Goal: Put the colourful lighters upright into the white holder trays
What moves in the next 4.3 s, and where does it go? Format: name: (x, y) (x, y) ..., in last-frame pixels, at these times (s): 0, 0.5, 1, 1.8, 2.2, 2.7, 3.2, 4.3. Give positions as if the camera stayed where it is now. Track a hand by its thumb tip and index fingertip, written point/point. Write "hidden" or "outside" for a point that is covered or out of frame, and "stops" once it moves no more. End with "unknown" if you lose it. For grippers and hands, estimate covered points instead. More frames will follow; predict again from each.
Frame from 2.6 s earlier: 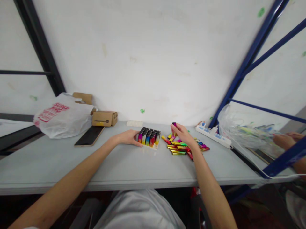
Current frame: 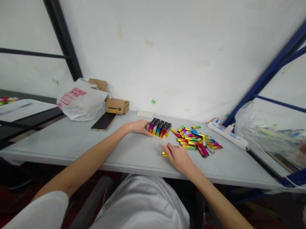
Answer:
magenta and gold lighter: (166, 154) (171, 131) (169, 131) stops
blue and gold lighter: hidden hidden hidden hidden hidden (190, 130) (191, 130) (181, 120)
right hand: (163, 148)/(166, 153) (170, 133)/(168, 131) (165, 133)/(168, 128) (164, 134)/(168, 129) (180, 126)/(181, 126) (189, 133)/(188, 130) (190, 132)/(190, 130) (178, 120)/(177, 120)

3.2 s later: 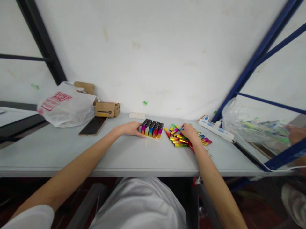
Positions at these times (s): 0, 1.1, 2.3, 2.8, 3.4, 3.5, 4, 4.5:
white holder tray filled with lighters: (152, 130) (152, 130) (152, 130) (152, 130) (152, 130) (152, 131) (155, 126) (160, 115)
blue and gold lighter: (183, 128) (171, 119) (169, 124) (161, 130) (159, 133) (159, 133) (163, 127) (167, 116)
left hand: (145, 138)/(144, 131) (145, 138)/(144, 131) (145, 138)/(144, 131) (145, 139)/(145, 131) (145, 138)/(144, 131) (145, 138)/(144, 131) (151, 133)/(146, 126) (157, 121)/(152, 119)
right hand: (182, 131)/(182, 129) (169, 120)/(168, 120) (164, 123)/(164, 127) (159, 133)/(163, 134) (156, 136)/(164, 141) (156, 138)/(164, 141) (173, 123)/(174, 127) (174, 122)/(174, 126)

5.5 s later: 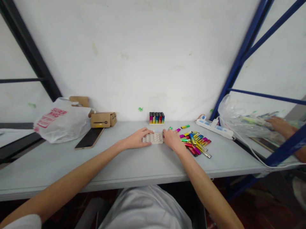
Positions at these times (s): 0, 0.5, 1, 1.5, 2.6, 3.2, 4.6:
white holder tray filled with lighters: (157, 119) (157, 119) (157, 119) (154, 121) (151, 123) stops
white holder tray: (154, 138) (154, 136) (154, 136) (154, 136) (156, 133) (161, 140) (161, 140)
red and gold lighter: (167, 132) (168, 130) (171, 130) (171, 128) (170, 124) (171, 122) (160, 135)
left hand: (151, 144)/(154, 133) (150, 126)/(148, 121) (155, 123)/(153, 113) (151, 126)/(149, 113) (153, 139)/(151, 130) (156, 146)/(156, 136) (156, 149)/(154, 138)
right hand: (165, 135)/(165, 134) (170, 130)/(169, 127) (171, 127)/(169, 124) (173, 124)/(170, 120) (168, 117)/(166, 119) (166, 119)/(170, 127) (156, 130)/(159, 135)

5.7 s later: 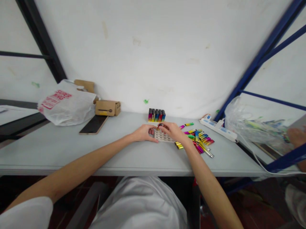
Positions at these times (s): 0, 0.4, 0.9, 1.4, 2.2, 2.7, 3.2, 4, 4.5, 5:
magenta and gold lighter: (182, 127) (182, 127) (182, 127) (180, 128) (177, 129) (178, 121) (169, 115) (167, 121) (171, 119) (173, 122)
left hand: (158, 143)/(159, 130) (159, 143)/(159, 132) (160, 145)/(160, 134) (157, 138)/(152, 132) (158, 138)/(154, 132) (158, 138)/(154, 131) (158, 138)/(156, 130) (157, 138)/(156, 130) (158, 138)/(155, 131) (157, 138)/(154, 131)
right hand: (160, 127)/(159, 129) (160, 126)/(159, 129) (160, 127)/(160, 129) (177, 126)/(174, 125) (176, 132)/(175, 133) (180, 112)/(176, 117) (172, 117)/(171, 114) (167, 121)/(166, 119) (168, 119)/(168, 120) (167, 121)/(173, 127)

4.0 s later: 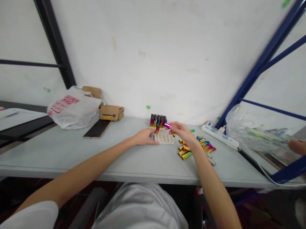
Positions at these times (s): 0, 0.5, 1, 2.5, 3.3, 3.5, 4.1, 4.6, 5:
magenta and gold lighter: (169, 127) (173, 125) (175, 128) (162, 133) (156, 130) (154, 130) (154, 130) (155, 129) (160, 133)
green and gold lighter: (175, 133) (175, 133) (175, 133) (175, 133) (175, 133) (174, 133) (176, 132) (179, 125) (180, 128)
left hand: (159, 144)/(158, 136) (159, 144)/(157, 136) (159, 144)/(155, 137) (162, 147)/(160, 137) (158, 143)/(152, 137) (157, 142)/(151, 136) (157, 142)/(150, 137) (157, 142)/(150, 136) (163, 148)/(156, 140)
right hand: (169, 127)/(167, 125) (169, 125)/(169, 126) (169, 127)/(174, 133) (162, 132)/(162, 135) (176, 131)/(174, 131) (177, 136)/(174, 133) (176, 132)/(175, 129) (174, 123)/(175, 130) (175, 125)/(178, 132)

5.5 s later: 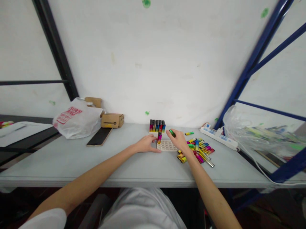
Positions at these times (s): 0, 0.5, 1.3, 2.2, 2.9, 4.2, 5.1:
green and gold lighter: (173, 134) (168, 135) (160, 141) (160, 140) (160, 140) (160, 140) hidden
green and gold lighter: (189, 134) (189, 134) (189, 134) (181, 133) (175, 130) hidden (160, 141)
right hand: (167, 132)/(172, 138) (163, 134)/(164, 138) (158, 141)/(163, 143) (178, 134)/(178, 132) (173, 131)/(173, 129) unknown

